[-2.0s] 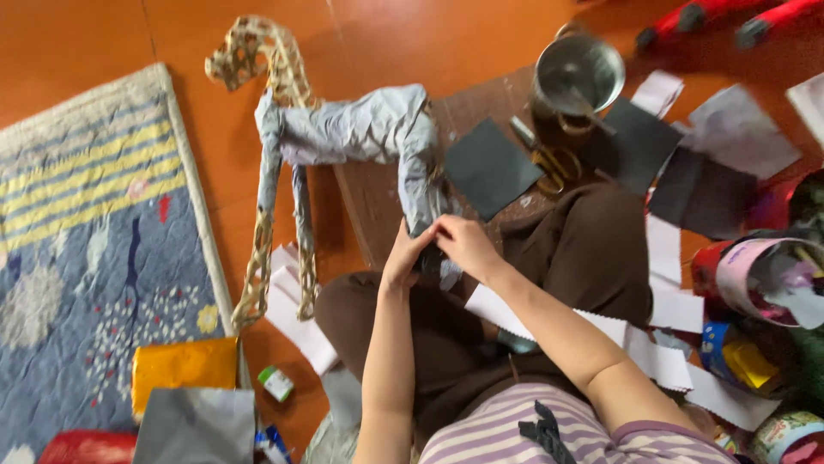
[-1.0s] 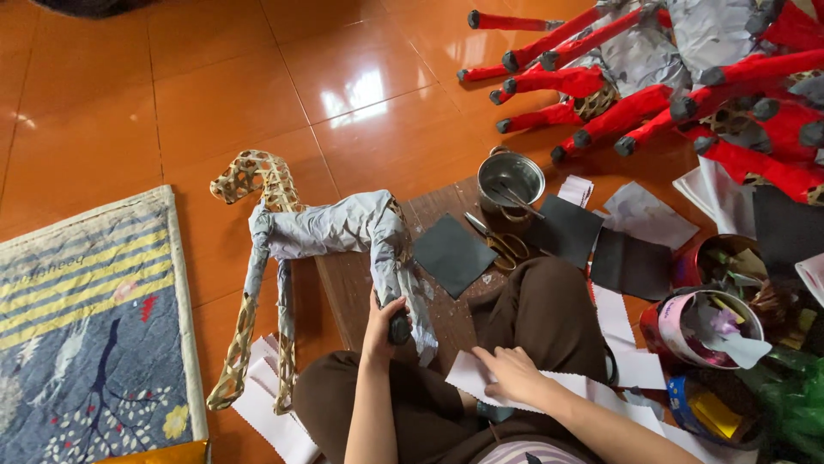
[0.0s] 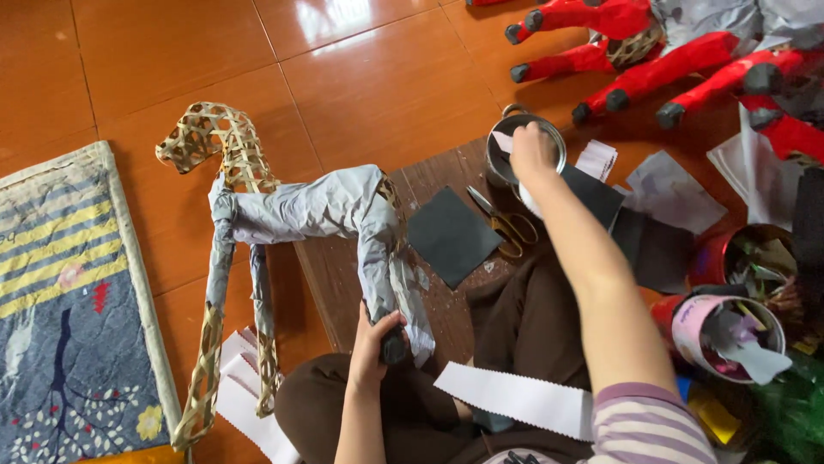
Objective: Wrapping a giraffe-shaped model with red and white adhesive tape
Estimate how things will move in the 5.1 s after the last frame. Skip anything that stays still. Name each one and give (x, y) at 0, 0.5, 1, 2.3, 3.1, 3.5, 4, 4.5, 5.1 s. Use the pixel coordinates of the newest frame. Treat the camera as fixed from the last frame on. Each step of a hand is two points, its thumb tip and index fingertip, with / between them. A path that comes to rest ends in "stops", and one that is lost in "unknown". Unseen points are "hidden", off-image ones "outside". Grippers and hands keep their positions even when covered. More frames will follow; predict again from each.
paper-covered woven bamboo animal model: (299, 213) (299, 210) (302, 217) (299, 225) (304, 226) (298, 229) (303, 228) (297, 236) (294, 248)
red and white paper strip: (528, 193) (516, 195) (503, 220) (396, 404) (419, 400) (415, 383) (445, 383) (473, 435) outside
left hand: (396, 311)/(379, 292) (405, 310)/(396, 294) (405, 308)/(383, 290) (377, 327)/(377, 330) (380, 331)/(375, 314) (409, 326)/(384, 307) (418, 325)/(397, 309) (370, 329)/(383, 309) (318, 311)/(258, 316)
right hand: (520, 144)/(521, 140) (505, 169)/(506, 173) (491, 176)/(490, 162) (422, 343)/(420, 379) (411, 320)/(419, 324) (413, 319)/(417, 318) (389, 305)/(390, 309) (365, 316)/(381, 320) (368, 344)/(382, 295)

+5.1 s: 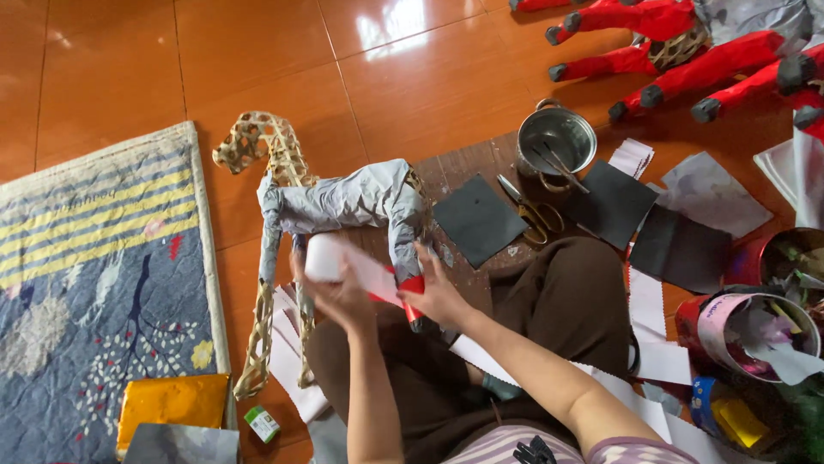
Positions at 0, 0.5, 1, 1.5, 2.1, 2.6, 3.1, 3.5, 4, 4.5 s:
red and white paper strip: (360, 268) (461, 248) (494, 245) (472, 237) (371, 275) (463, 241) (449, 247) (420, 282) (365, 232) (423, 257)
left hand: (353, 254)/(305, 248) (433, 273)/(403, 250) (435, 278)/(418, 269) (437, 279)/(404, 261) (357, 265)/(313, 264) (421, 262)/(387, 248) (436, 272)/(409, 257) (430, 271)/(394, 255) (407, 240)/(378, 218) (426, 255)/(400, 242)
right hand: (394, 294)/(410, 252) (434, 260)/(435, 266) (570, 223)/(577, 215) (407, 268)/(416, 266) (398, 269)/(414, 243) (435, 255)/(437, 257) (441, 266)/(440, 279) (403, 253)/(408, 266) (406, 275)/(414, 245) (432, 242)/(439, 245)

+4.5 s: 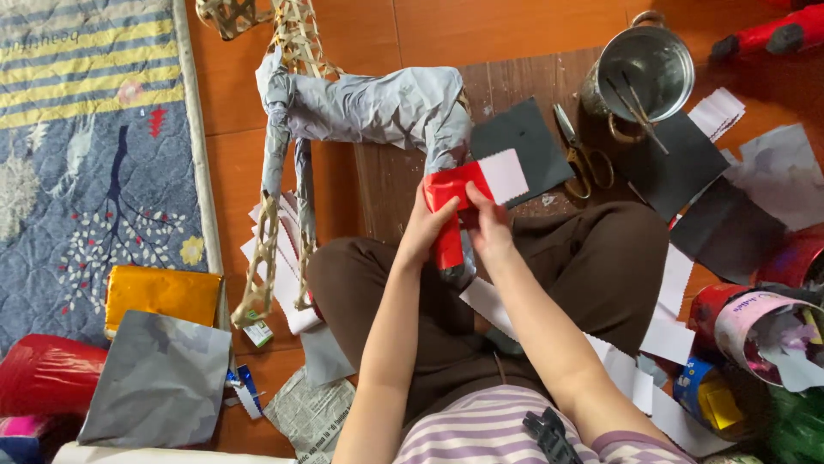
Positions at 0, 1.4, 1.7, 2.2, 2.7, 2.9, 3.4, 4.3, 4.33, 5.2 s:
red and white paper strip: (453, 193) (448, 198) (443, 211) (444, 212) (444, 205) stops
wooden glue sticks: (639, 112) (639, 112) (639, 112) (639, 112) (639, 112) (639, 112) (618, 107) (454, 172) (455, 171) (593, 105)
left hand: (461, 194)/(430, 170) (460, 203)/(421, 172) (463, 207)/(427, 173) (462, 207)/(425, 178) (417, 168)/(373, 139) (428, 169)/(394, 140) (417, 170)/(418, 151) (438, 178)/(416, 132) (438, 179)/(415, 134) (435, 175)/(408, 131)
right hand: (468, 177)/(472, 180) (469, 177)/(470, 174) (433, 176)/(455, 169) (438, 157)/(430, 179) (457, 156)/(455, 171) (572, 125)/(583, 117) (623, 149)/(627, 130) (508, 210)/(487, 188) (507, 206)/(487, 184) (601, 156)/(608, 136)

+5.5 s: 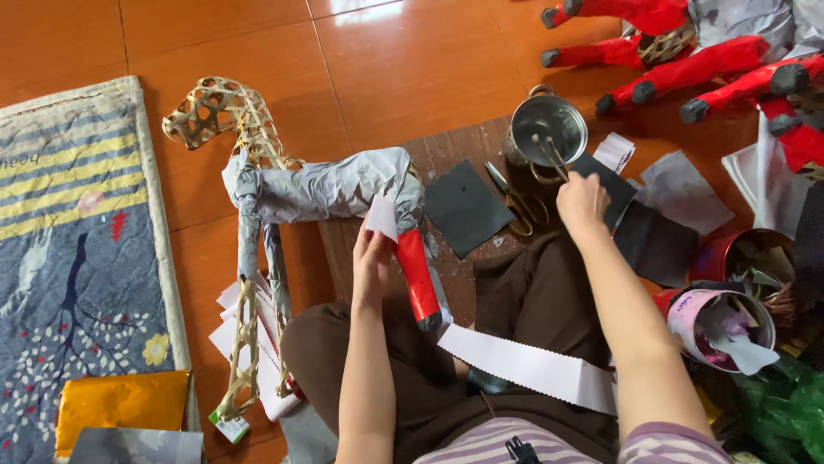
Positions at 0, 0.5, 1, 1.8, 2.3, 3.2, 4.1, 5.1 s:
red and white paper strip: (412, 258) (406, 257) (408, 253) (407, 248) (415, 277) (406, 258) (402, 256) (494, 175)
left hand: (380, 230)/(369, 207) (351, 231)/(379, 208) (411, 241)/(391, 229) (403, 242)/(395, 233) (403, 244)/(398, 235) (401, 247)/(385, 232) (383, 242)/(409, 256) (257, 356)/(244, 347)
right hand: (567, 182)/(566, 175) (408, 236)/(422, 221) (420, 206)/(423, 215) (419, 203)/(424, 200) (377, 198)/(383, 161) (397, 176)/(412, 150) (419, 206)/(420, 180) (457, 245)/(461, 242)

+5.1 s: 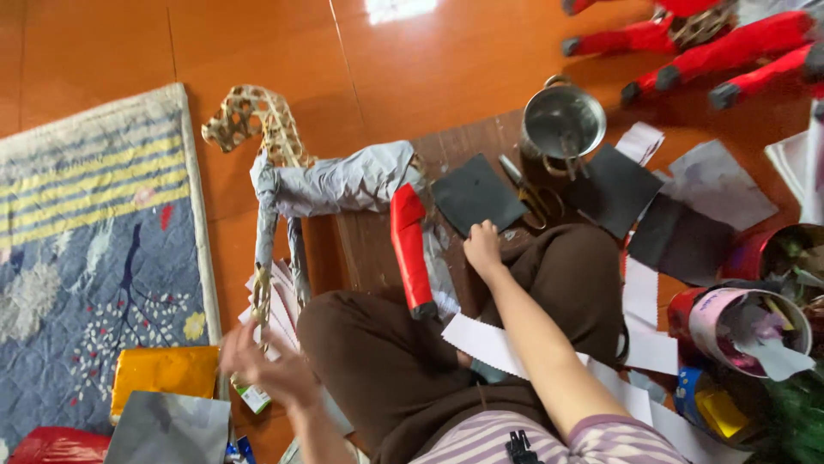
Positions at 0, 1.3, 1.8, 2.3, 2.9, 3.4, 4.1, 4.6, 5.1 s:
paper-covered woven bamboo animal model: (337, 184) (378, 161) (388, 150) (389, 146) (389, 146) (389, 146) (389, 146) (389, 142) (398, 129)
black paper square: (476, 196) (538, 331) (500, 275) (456, 329) (422, 322) (413, 315) (395, 299) (401, 299) (375, 277)
left hand: (263, 328)/(253, 320) (309, 241)/(318, 233) (385, 291)/(388, 289) (414, 325)/(431, 312) (409, 331)/(408, 322) (389, 325)/(395, 317) (427, 307)/(397, 299) (403, 280)/(381, 286) (386, 250)/(366, 240)
right hand: (468, 240)/(473, 237) (524, 275)/(511, 253) (504, 220)/(511, 184) (444, 387)/(437, 384) (459, 309)/(471, 266) (473, 289)/(458, 257) (417, 274)/(422, 277) (400, 280)/(406, 274) (380, 253)/(386, 255)

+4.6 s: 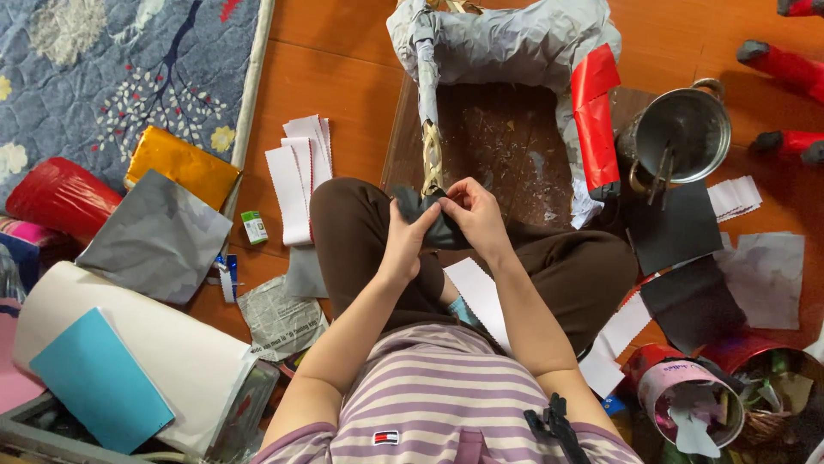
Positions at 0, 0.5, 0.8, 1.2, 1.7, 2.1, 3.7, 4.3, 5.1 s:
paper-covered woven bamboo animal model: (500, 46) (517, 36) (530, 43) (537, 55) (534, 52) (534, 47) (537, 38) (525, 43) (524, 49)
black paper square: (431, 219) (420, 187) (424, 189) (437, 198) (430, 193) (422, 193) (426, 198) (428, 194) (431, 204)
red and white paper strip: (480, 299) (480, 299) (480, 299) (480, 299) (480, 299) (480, 299) (701, 145) (695, 204) (652, 167)
left hand: (440, 201)/(415, 193) (441, 165)/(426, 143) (447, 172)/(423, 136) (450, 176)/(433, 145) (444, 168)/(437, 166) (448, 175)/(436, 153) (447, 173)/(439, 166) (439, 161)/(440, 182) (442, 173)/(454, 189)
right hand: (438, 201)/(446, 198) (433, 164)/(437, 169) (438, 158)/(436, 160) (443, 243)/(437, 233) (433, 197)/(448, 174) (437, 182)/(445, 167) (725, 145)/(729, 139) (693, 108)/(691, 115) (644, 132)/(636, 117)

